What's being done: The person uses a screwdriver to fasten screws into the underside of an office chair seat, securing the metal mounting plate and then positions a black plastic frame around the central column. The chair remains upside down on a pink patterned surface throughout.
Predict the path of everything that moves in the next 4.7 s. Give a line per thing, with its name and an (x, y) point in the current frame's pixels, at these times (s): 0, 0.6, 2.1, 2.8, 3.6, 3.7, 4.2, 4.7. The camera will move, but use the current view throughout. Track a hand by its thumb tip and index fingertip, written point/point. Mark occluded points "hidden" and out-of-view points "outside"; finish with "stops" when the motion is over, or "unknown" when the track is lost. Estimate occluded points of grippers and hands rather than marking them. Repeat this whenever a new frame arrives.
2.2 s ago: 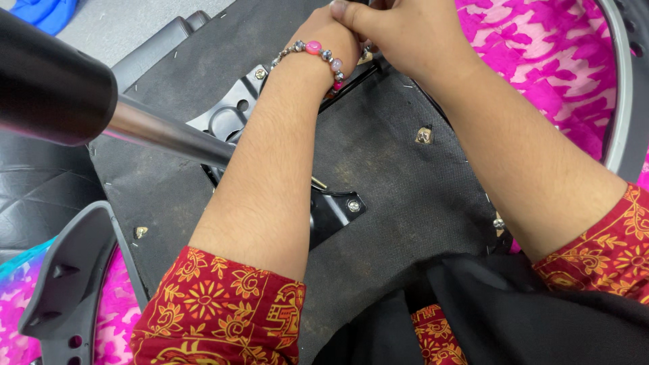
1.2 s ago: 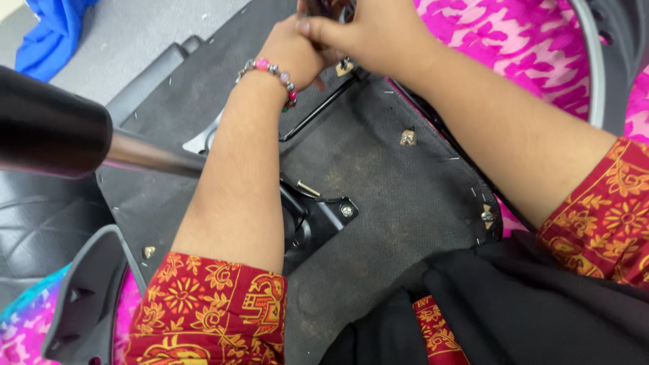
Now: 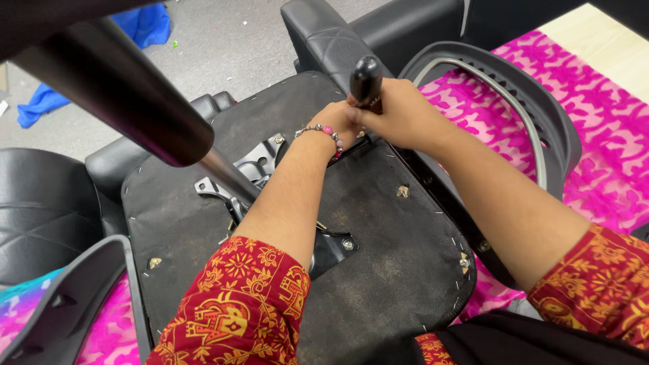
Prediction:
black-handled screwdriver: (367, 93) (346, 82) (353, 74) (377, 78) (351, 73) (353, 73) (350, 71) (340, 74)
right hand: (352, 116)/(353, 102) (340, 108)/(343, 86) (351, 99)/(347, 80) (359, 94)/(353, 77) (342, 103)/(342, 83) (339, 103)/(346, 77) (351, 100)/(349, 83) (342, 103)/(340, 82)

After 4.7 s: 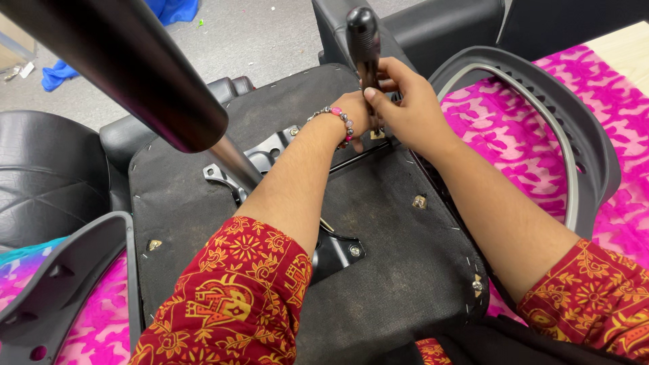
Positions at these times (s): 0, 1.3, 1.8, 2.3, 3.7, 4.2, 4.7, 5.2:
black-handled screwdriver: (367, 67) (376, 70) (391, 74) (394, 69) (376, 70) (373, 67) (379, 69) (383, 70)
right hand: (365, 96)/(366, 75) (368, 94)/(365, 86) (368, 94)/(380, 77) (371, 99)/(386, 74) (365, 99)/(372, 75) (375, 90)/(373, 71) (375, 96)/(369, 81) (368, 100)/(373, 73)

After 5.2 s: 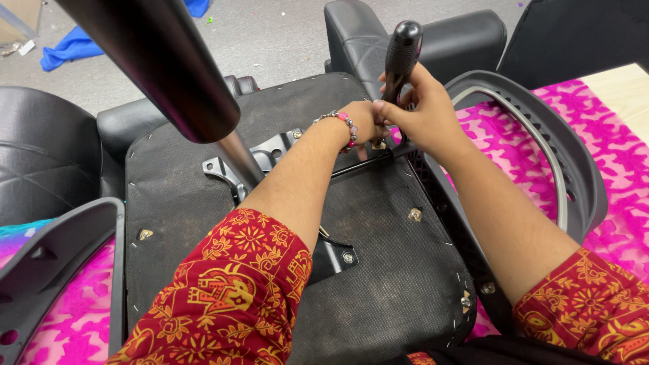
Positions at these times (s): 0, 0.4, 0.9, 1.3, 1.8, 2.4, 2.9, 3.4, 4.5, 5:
black-handled screwdriver: (396, 79) (397, 76) (396, 72) (381, 79) (402, 82) (388, 79) (403, 82) (393, 88) (394, 87) (383, 82)
right hand: (378, 107)/(386, 81) (379, 102)/(392, 81) (384, 101)/(387, 82) (377, 105)/(375, 84) (384, 104)/(383, 95) (379, 109)/(378, 77) (380, 104)/(388, 78) (377, 110)/(387, 81) (378, 112)/(392, 84) (367, 104)/(396, 90)

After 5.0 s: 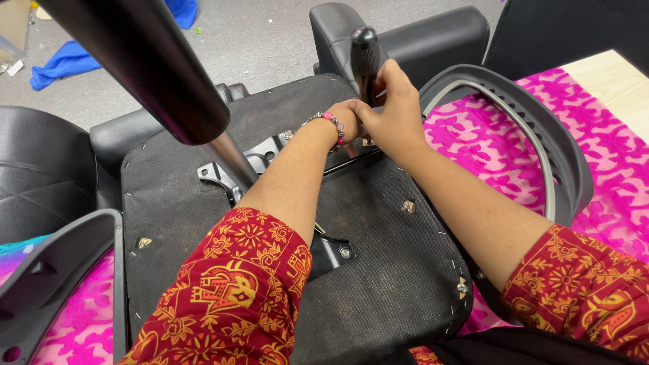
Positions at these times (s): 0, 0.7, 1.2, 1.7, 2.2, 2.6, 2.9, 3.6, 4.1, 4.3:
black-handled screwdriver: (365, 79) (374, 71) (383, 86) (368, 75) (378, 86) (365, 86) (370, 78) (378, 92) (381, 79) (385, 74)
left hand: (368, 129)/(374, 127) (378, 129)/(373, 129) (372, 136)/(368, 130) (378, 139)/(369, 133) (378, 131)/(374, 124) (374, 141)/(372, 102) (375, 141)/(376, 113) (379, 130)/(369, 126) (377, 137)/(367, 135) (379, 137)/(367, 135)
right hand: (351, 102)/(378, 86) (366, 102)/(362, 85) (363, 104)/(377, 82) (346, 103)/(360, 110) (356, 84)/(366, 104) (354, 117)/(355, 109) (361, 112)/(360, 100) (360, 104)/(373, 107) (372, 103)/(368, 91) (370, 102)/(374, 86)

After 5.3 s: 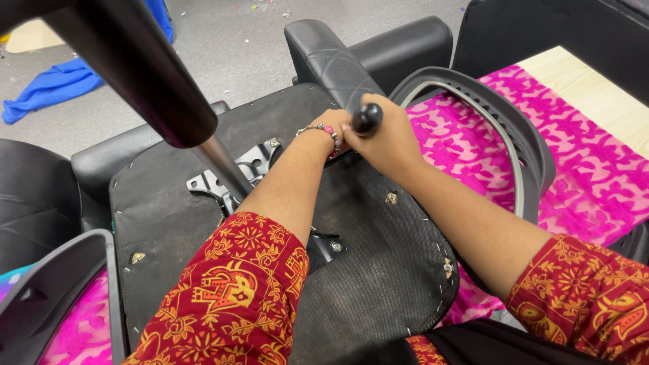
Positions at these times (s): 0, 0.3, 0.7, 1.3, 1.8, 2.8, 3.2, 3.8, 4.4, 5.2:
black-handled screwdriver: (365, 122) (462, 150) (496, 188) (525, 197) (546, 204) (591, 237) (612, 202) (426, 231) (391, 220) (385, 248)
black plastic loop armrest frame: (517, 120) (517, 120) (517, 120) (517, 120) (517, 120) (517, 120) (517, 120) (517, 120) (517, 120) (551, 147)
left hand: (349, 140)/(353, 136) (331, 151)/(330, 141) (355, 210)/(358, 209) (349, 245)/(352, 231) (349, 251)/(346, 233) (447, 201)/(424, 186) (455, 192)/(446, 185) (390, 213)/(365, 189) (373, 217)/(366, 205) (373, 215)/(356, 200)
right hand: (345, 127)/(364, 116) (426, 118)/(447, 125) (476, 175)/(493, 182) (522, 138)/(528, 142) (517, 183)/(523, 180) (558, 181)/(558, 204) (551, 166)/(561, 161) (386, 215)/(381, 196) (370, 208)/(361, 196) (423, 174)/(422, 189)

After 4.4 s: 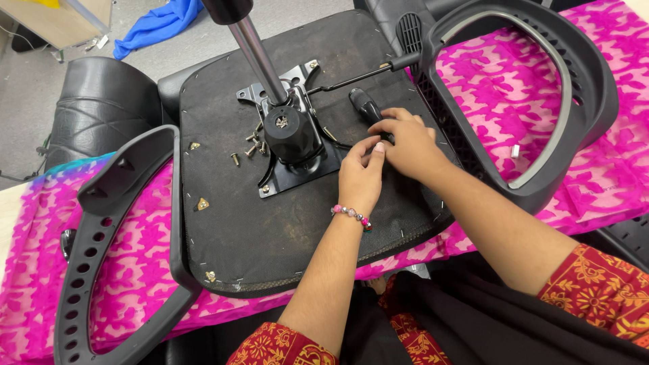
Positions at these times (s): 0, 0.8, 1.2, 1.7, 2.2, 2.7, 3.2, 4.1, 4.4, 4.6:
black-handled screwdriver: (379, 126) (370, 150) stops
black plastic loop armrest frame: (588, 69) (585, 75) (577, 72) (594, 57) (634, 141) (647, 84) (507, 48) (326, 240) (305, 260) (300, 270)
left hand: (381, 146)/(378, 138) (380, 143)/(367, 129) (382, 141)/(368, 126) (391, 140)/(373, 124) (396, 134)/(380, 120) (323, 122)/(348, 114) (213, 140)/(293, 102) (179, 165)/(225, 154) (207, 182)/(221, 173) (209, 197)/(223, 187)
right hand: (384, 142)/(376, 131) (447, 117)/(447, 135) (430, 115)/(426, 128) (440, 128)/(441, 135) (460, 133)/(464, 130) (464, 149)/(469, 128) (462, 138)/(464, 116) (420, 76)/(421, 45) (393, 98)/(388, 53) (363, 131)/(355, 88)

